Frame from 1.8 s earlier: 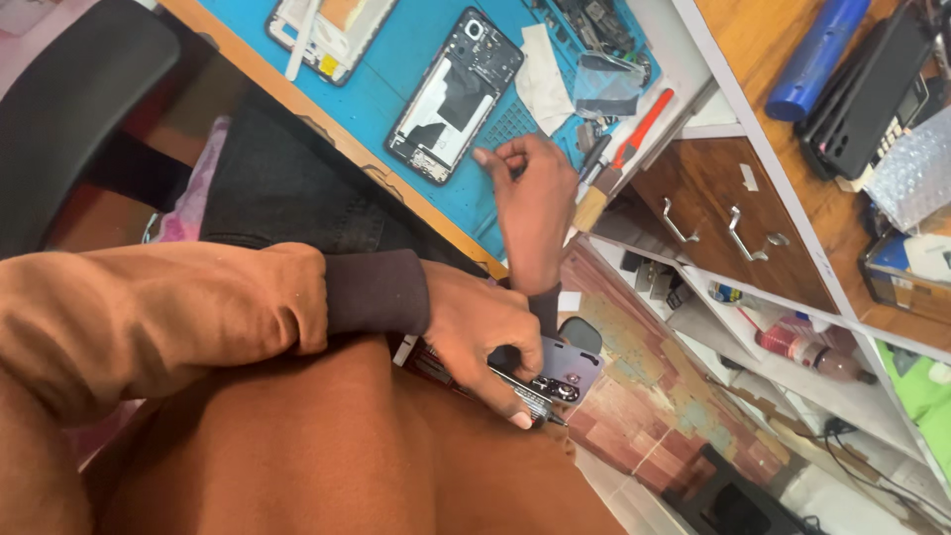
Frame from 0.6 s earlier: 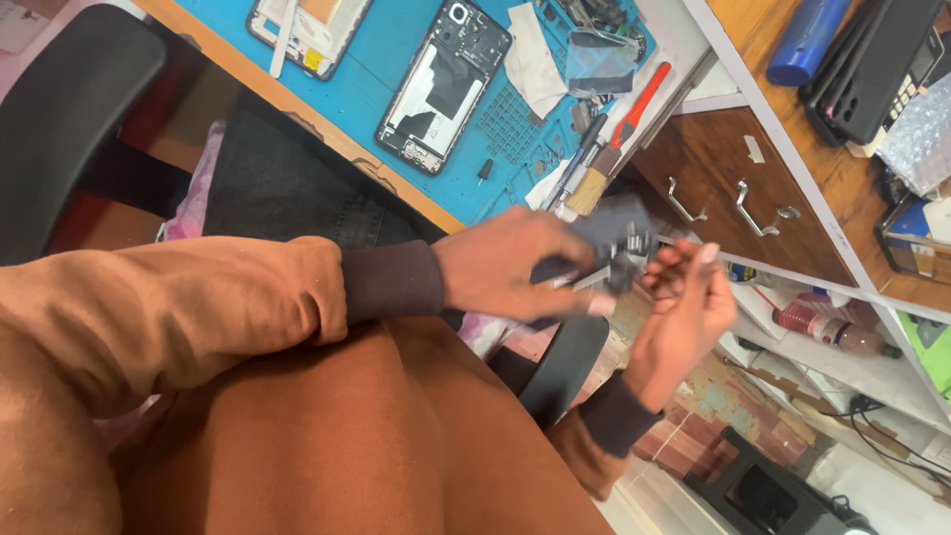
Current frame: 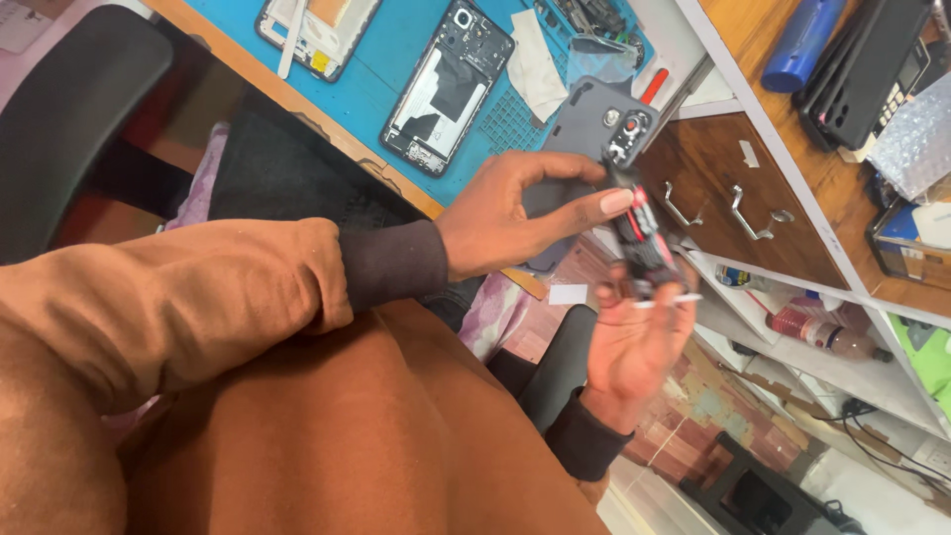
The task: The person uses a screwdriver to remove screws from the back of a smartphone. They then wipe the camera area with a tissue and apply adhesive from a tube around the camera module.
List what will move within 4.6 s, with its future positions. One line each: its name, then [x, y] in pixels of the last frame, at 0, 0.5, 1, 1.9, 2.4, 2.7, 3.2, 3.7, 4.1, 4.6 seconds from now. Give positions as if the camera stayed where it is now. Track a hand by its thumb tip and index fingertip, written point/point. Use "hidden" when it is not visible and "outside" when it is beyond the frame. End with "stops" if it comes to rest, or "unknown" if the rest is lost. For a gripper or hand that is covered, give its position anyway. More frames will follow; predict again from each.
grey phone back cover: [585, 156] [568, 192] [553, 211] [552, 212] [530, 221] [524, 228] [511, 242] [444, 111] hidden hidden
black and red adhesive tube: [642, 238] [753, 268] [741, 250] [704, 243] [632, 248] [620, 246] [655, 237] [520, 101] [522, 260] [510, 272]
left hand: [615, 202]/[605, 213] [588, 182]/[592, 70] [578, 159]/[583, 103] [545, 121]/[603, 108] [505, 67]/[618, 113] [503, 61]/[622, 122] [557, 136]/[613, 151] [511, 142]/[537, 81] [529, 276]/[549, 251] [518, 292]/[515, 276]
right hand: [678, 293]/[673, 258] [778, 307]/[729, 259] [788, 284]/[702, 246] [768, 276]/[701, 207] [714, 299]/[675, 216] [701, 319]/[646, 209] [738, 275]/[671, 196] [641, 207]/[603, 174] [565, 166]/[575, 147] [534, 102]/[544, 92]

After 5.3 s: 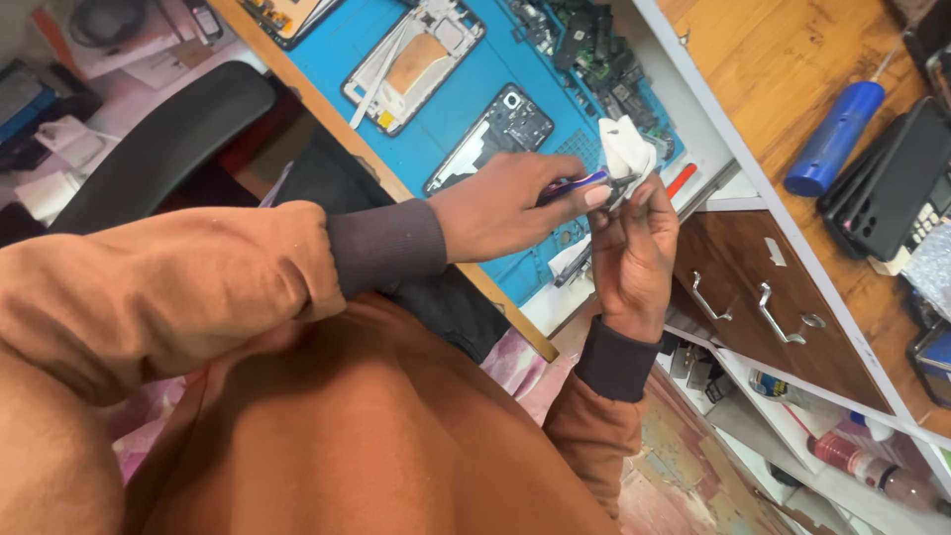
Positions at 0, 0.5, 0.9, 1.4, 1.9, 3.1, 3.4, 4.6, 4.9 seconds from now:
grey phone back cover: hidden hidden hidden [470, 272] [471, 281] [457, 265] [459, 270] [535, 200] [546, 207]
black and red adhesive tube: [572, 187] [580, 197] [574, 200] [594, 236] [572, 256] [557, 226] [558, 234] [845, 313] [890, 369]
white tissue: [626, 152] [647, 184] [629, 185] [677, 199] [668, 195] [641, 97] stops
left hand: [602, 197]/[570, 199] [601, 212]/[569, 207] [601, 215]/[565, 215] [650, 230]/[611, 240] [645, 229]/[590, 262] [604, 190]/[585, 231] [612, 194]/[597, 238] [526, 42]/[635, 118] [540, 75]/[632, 111]
right hand: [638, 191]/[632, 182] [645, 207]/[644, 189] [630, 206]/[634, 194] [673, 226]/[683, 208] [675, 224]/[682, 206] [644, 190]/[632, 189] [696, 202]/[680, 200] [834, 370]/[813, 308] [932, 424]/[881, 357]

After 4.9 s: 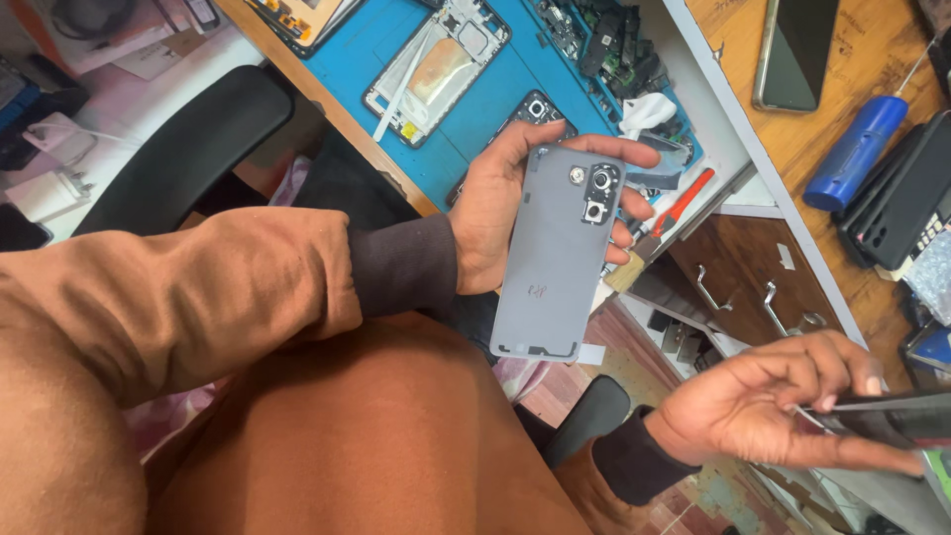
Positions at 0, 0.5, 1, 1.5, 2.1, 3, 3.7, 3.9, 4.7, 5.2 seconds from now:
grey phone back cover: [557, 253] [580, 267] [577, 257] [567, 259] [569, 259] [574, 259] [584, 257] [587, 258] stops
black and red adhesive tube: [884, 421] [819, 336] [653, 287] [635, 290] [633, 290] [634, 296] [648, 302] [655, 302] [662, 300] [665, 301]
left hand: [556, 120]/[649, 161] [580, 126]/[674, 188] [564, 102]/[670, 173] [577, 99]/[683, 176] [578, 108]/[682, 177] [582, 109]/[682, 178] [582, 118]/[678, 184] [583, 115]/[680, 180] [584, 114]/[691, 173] [585, 116]/[701, 170]
right hand: [919, 476]/[877, 408] [825, 376]/[816, 324] [704, 335]/[677, 253] [686, 344]/[656, 245] [675, 343]/[650, 245] [682, 346]/[654, 249] [693, 349]/[666, 252] [690, 347]/[669, 248] [703, 348]/[685, 249] [717, 351]/[690, 257]

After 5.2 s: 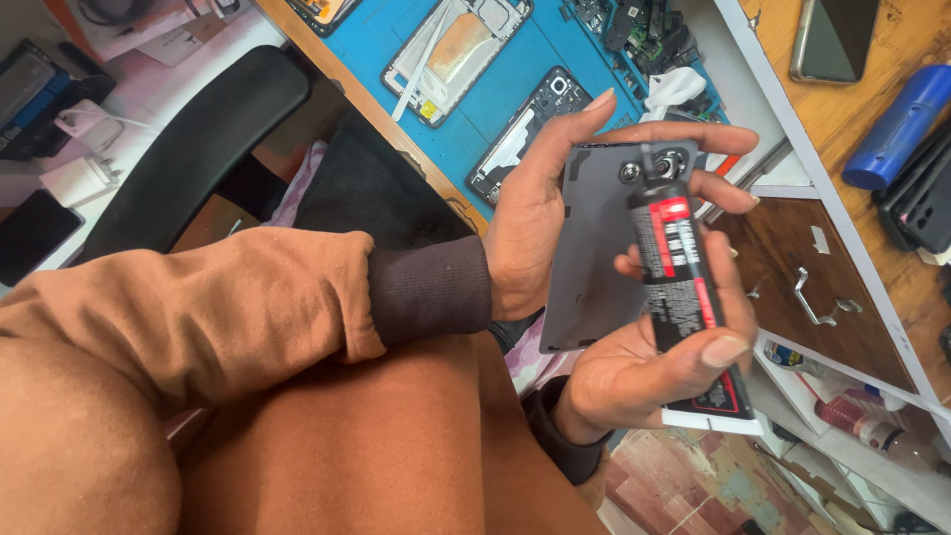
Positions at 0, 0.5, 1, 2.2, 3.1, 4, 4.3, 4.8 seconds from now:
grey phone back cover: [606, 248] [608, 246] [610, 245] [613, 202] [617, 215] [623, 205] [623, 205] [623, 191]
black and red adhesive tube: [681, 294] [694, 295] [700, 295] [775, 296] [785, 295] [623, 285] stops
left hand: [598, 96]/[724, 154] [595, 95]/[722, 155] [589, 101]/[718, 155] [555, 64]/[679, 103] [637, 153]/[719, 161] [637, 149]/[715, 149] [638, 146]/[717, 146] [633, 134]/[716, 123]
right hand: [735, 349]/[709, 248] [745, 346]/[726, 246] [761, 346]/[741, 244] [842, 386]/[801, 265] [848, 377]/[794, 300] [688, 326]/[648, 243] [692, 326]/[655, 244] [693, 323]/[647, 241]

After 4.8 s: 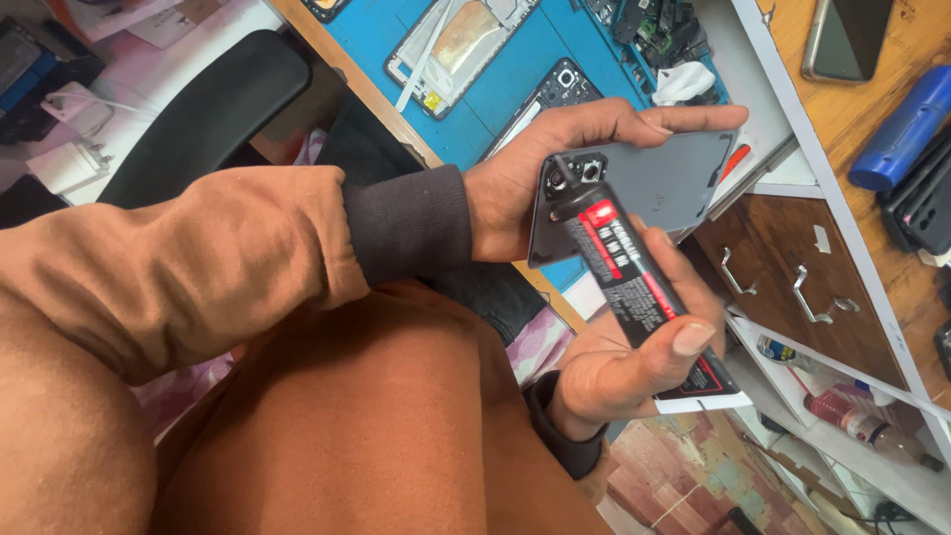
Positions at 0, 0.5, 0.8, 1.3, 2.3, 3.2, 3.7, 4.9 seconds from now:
grey phone back cover: [636, 193] [634, 183] [641, 185] [652, 192] [659, 196] [647, 202] [644, 204] [642, 210]
black and red adhesive tube: [636, 285] [631, 285] [639, 284] [651, 289] [672, 293] [687, 287] [696, 289] [701, 291]
left hand: [650, 136]/[733, 125] [649, 126]/[732, 115] [648, 128]/[732, 115] [661, 133]/[743, 125] [675, 135]/[750, 138] [671, 116]/[742, 137] [670, 120]/[745, 133] [667, 130]/[739, 136]
right hand: [706, 331]/[658, 244] [704, 327]/[656, 245] [708, 326]/[657, 250] [725, 330]/[673, 249] [750, 339]/[700, 248] [753, 328]/[711, 249] [769, 335]/[731, 253] [767, 336]/[730, 257]

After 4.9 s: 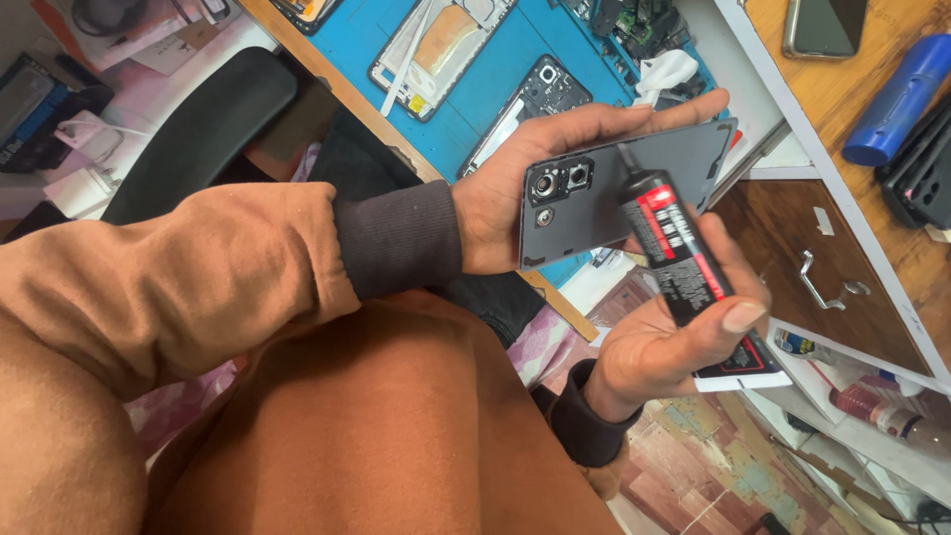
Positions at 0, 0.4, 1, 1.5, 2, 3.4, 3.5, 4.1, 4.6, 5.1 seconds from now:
grey phone back cover: [620, 193] [623, 195] [627, 200] [622, 204] [620, 208] [617, 213] [616, 213] [611, 218] [588, 233] [586, 237]
black and red adhesive tube: [687, 270] [715, 268] [724, 268] [719, 274] [732, 271] [766, 276] [756, 273] [795, 274] [773, 280] [752, 277]
left hand: [634, 110]/[711, 112] [635, 111]/[711, 113] [639, 126]/[714, 121] [633, 135]/[711, 122] [632, 136]/[709, 123] [630, 144]/[717, 145] [631, 143]/[716, 148] [616, 150]/[707, 148] [629, 137]/[707, 138] [636, 155]/[708, 139]
right hand: [753, 310]/[715, 235] [775, 309]/[730, 233] [791, 310]/[749, 234] [791, 312]/[754, 236] [798, 312]/[765, 242] [823, 310]/[786, 244] [822, 309]/[787, 242] [872, 320]/[832, 246] [842, 331]/[808, 246] [815, 320]/[778, 243]

